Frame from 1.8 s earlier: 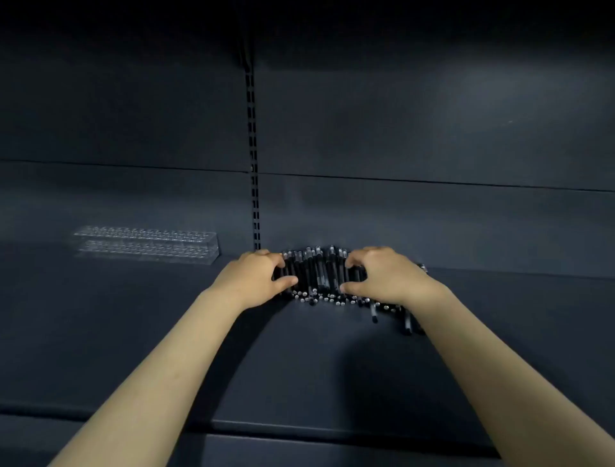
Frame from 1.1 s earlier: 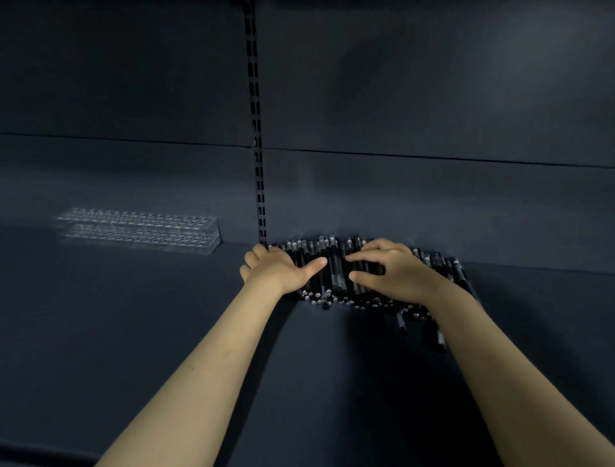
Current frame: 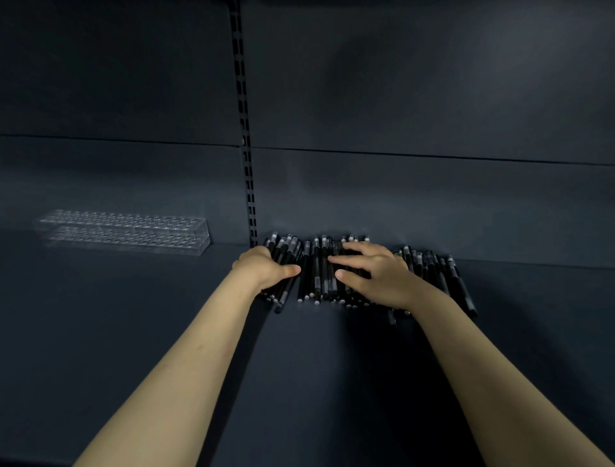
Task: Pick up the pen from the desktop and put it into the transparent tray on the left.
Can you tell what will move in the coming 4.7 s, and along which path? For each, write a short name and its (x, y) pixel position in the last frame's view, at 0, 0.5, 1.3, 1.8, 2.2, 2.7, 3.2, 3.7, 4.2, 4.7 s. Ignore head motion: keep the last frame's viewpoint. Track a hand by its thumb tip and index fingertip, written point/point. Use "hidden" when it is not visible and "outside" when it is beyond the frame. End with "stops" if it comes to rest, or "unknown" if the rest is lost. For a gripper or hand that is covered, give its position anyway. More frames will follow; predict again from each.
bunch of black pens: (281, 271) (272, 272) (266, 271) (257, 268) (218, 268) outside outside outside outside outside
black pen with clear barrel: hidden hidden hidden hidden (239, 292) (38, 319) (3, 298) (52, 315) (52, 307) (52, 307)
left hand: (301, 265)/(266, 259) (292, 279)/(255, 249) (280, 293)/(264, 272) (278, 282)/(253, 263) (245, 275)/(249, 281) (18, 311)/(38, 305) outside outside outside outside
right hand: (338, 269)/(326, 255) (337, 270)/(328, 254) (321, 284)/(306, 276) (322, 282)/(308, 276) (289, 244)/(279, 251) (84, 255)/(92, 248) (50, 249)/(52, 240) (70, 270)/(78, 265) outside outside

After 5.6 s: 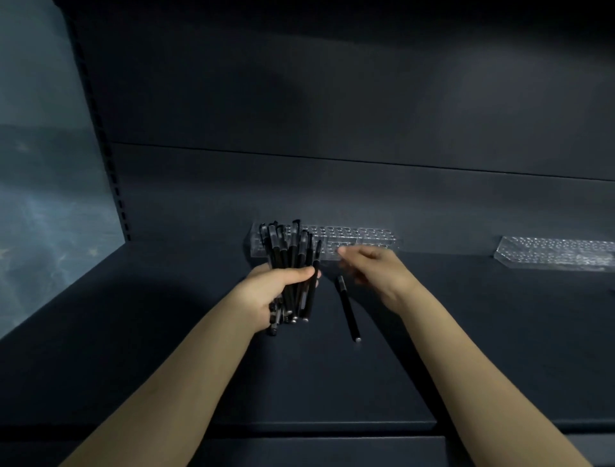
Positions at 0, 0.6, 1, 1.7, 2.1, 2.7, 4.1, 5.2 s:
bunch of black pens: (289, 273) (294, 276) (296, 276) (457, 265) (602, 281) (608, 284) (303, 253) (330, 266)
black pen: (314, 274) (382, 295) (362, 307) (353, 301) stops
black pen with clear barrel: hidden hidden (320, 279) (541, 260) outside outside hidden hidden
black pen: hidden hidden hidden hidden hidden hidden (379, 284) (398, 304)
left hand: (315, 270)/(315, 272) (319, 273)/(320, 274) (321, 275)/(324, 276) (498, 263)/(494, 267) outside outside (340, 237)/(339, 243) (360, 261)/(361, 259)
right hand: (338, 251)/(336, 256) (367, 258)/(368, 259) (349, 272)/(361, 281) (542, 229)/(538, 227) outside outside (361, 258)/(366, 258) (361, 236)/(357, 240)

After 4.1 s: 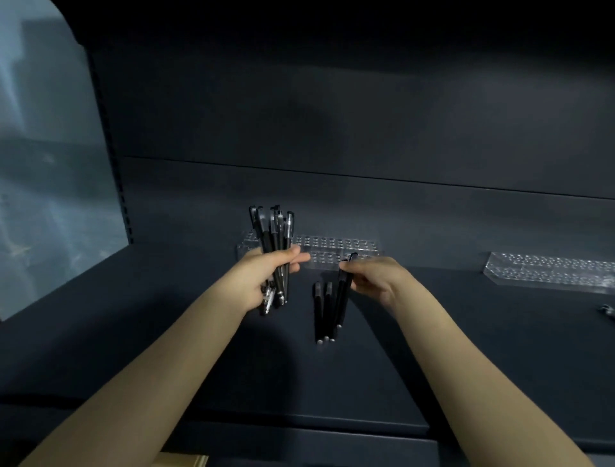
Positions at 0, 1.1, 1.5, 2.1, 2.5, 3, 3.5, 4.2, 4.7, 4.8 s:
bunch of black pens: (274, 258) (301, 272) (299, 265) (299, 271) (369, 274) (550, 299) (594, 305) outside stops
black pen: (345, 291) (356, 310) (356, 310) (356, 310) hidden hidden hidden hidden hidden hidden
black pen: hidden (324, 282) (377, 311) (344, 306) hidden hidden hidden hidden hidden hidden
black pen with clear barrel: hidden hidden hidden (324, 281) (408, 291) outside outside stops
black pen with clear barrel: hidden hidden hidden hidden hidden (588, 311) outside outside outside outside
left hand: (308, 244)/(310, 251) (330, 268)/(333, 267) (323, 256)/(325, 259) (323, 265)/(325, 266) (394, 275)/(397, 274) (588, 299)/(586, 301) outside outside outside outside
right hand: (336, 267)/(341, 267) (334, 245)/(330, 248) (363, 283)/(374, 286) (343, 271)/(347, 280) (395, 249)/(396, 249) outside outside outside outside outside

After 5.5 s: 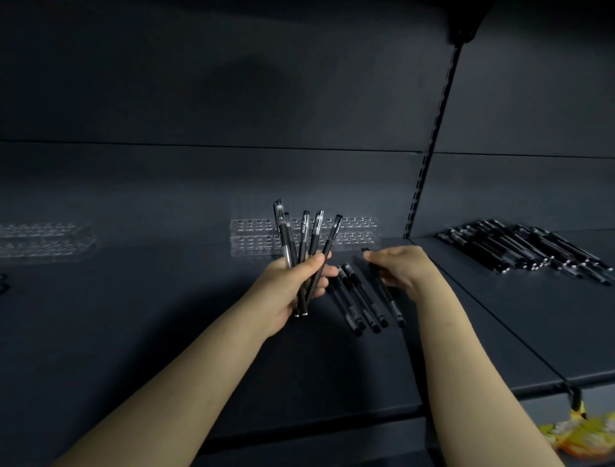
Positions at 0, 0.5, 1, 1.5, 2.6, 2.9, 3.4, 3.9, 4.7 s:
bunch of black pens: (301, 261) (293, 264) (103, 262) outside (64, 274) (228, 268) (292, 271) (231, 270) hidden
black pen with clear barrel: (384, 287) (373, 294) hidden hidden hidden hidden hidden hidden hidden
black pen: (324, 258) (315, 263) (177, 245) outside hidden hidden hidden hidden hidden
black pen with clear barrel: hidden hidden hidden hidden (177, 264) (356, 281) (391, 300) hidden hidden
pair of black pens: hidden hidden hidden hidden (78, 275) (244, 269) (305, 271) (255, 273) outside
black pen with clear barrel: hidden hidden hidden hidden (55, 249) (219, 245) (279, 251) (229, 250) outside
left hand: (322, 256)/(329, 256) (313, 261)/(315, 264) (126, 250)/(148, 259) outside (77, 265)/(95, 271) (247, 260)/(260, 266) (306, 262)/(316, 266) (247, 260)/(264, 267) outside
right hand: (364, 253)/(367, 259) (353, 238)/(357, 258) (178, 213)/(180, 208) outside (173, 226)/(170, 227) (333, 251)/(339, 248) (364, 267)/(375, 279) (252, 235)/(253, 240) outside

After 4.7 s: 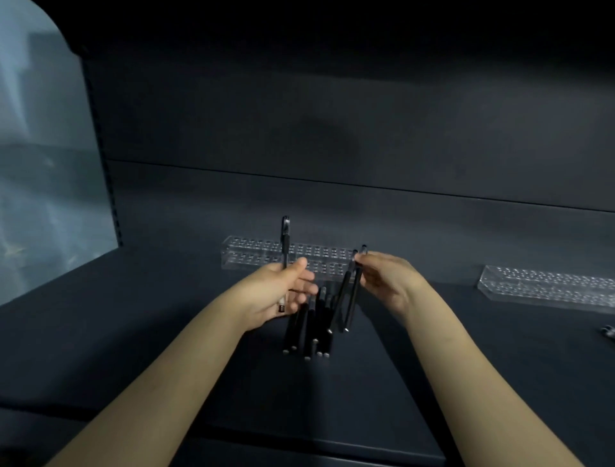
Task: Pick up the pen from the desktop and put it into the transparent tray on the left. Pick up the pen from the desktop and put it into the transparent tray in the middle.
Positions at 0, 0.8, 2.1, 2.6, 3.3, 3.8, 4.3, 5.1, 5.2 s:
pair of black pens: (350, 290) (352, 333) hidden hidden hidden hidden hidden hidden hidden
black pen with clear barrel: (283, 264) (298, 283) outside outside hidden hidden hidden hidden hidden
left hand: (307, 260)/(315, 281) (303, 282)/(312, 282) outside outside outside outside outside outside outside
right hand: (352, 261)/(355, 258) (342, 282)/(347, 291) outside outside outside outside outside outside outside

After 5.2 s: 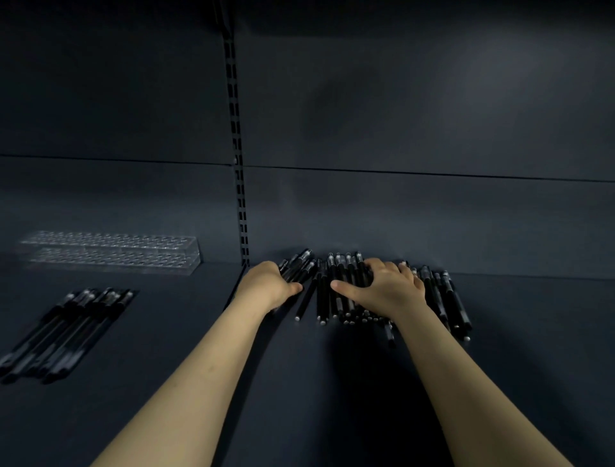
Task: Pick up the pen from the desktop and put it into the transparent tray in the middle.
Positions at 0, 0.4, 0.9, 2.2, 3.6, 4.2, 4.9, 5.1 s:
bunch of black pens: (291, 276) (278, 273) (223, 287) outside outside outside outside outside
black pen with clear barrel: hidden hidden hidden hidden outside (50, 297) hidden hidden
left hand: (300, 283)/(280, 284) (284, 288)/(271, 282) (241, 285)/(233, 288) outside outside outside outside outside
right hand: (334, 280)/(367, 257) (332, 272)/(359, 250) (270, 259)/(273, 265) outside outside (44, 269)/(53, 271) outside outside

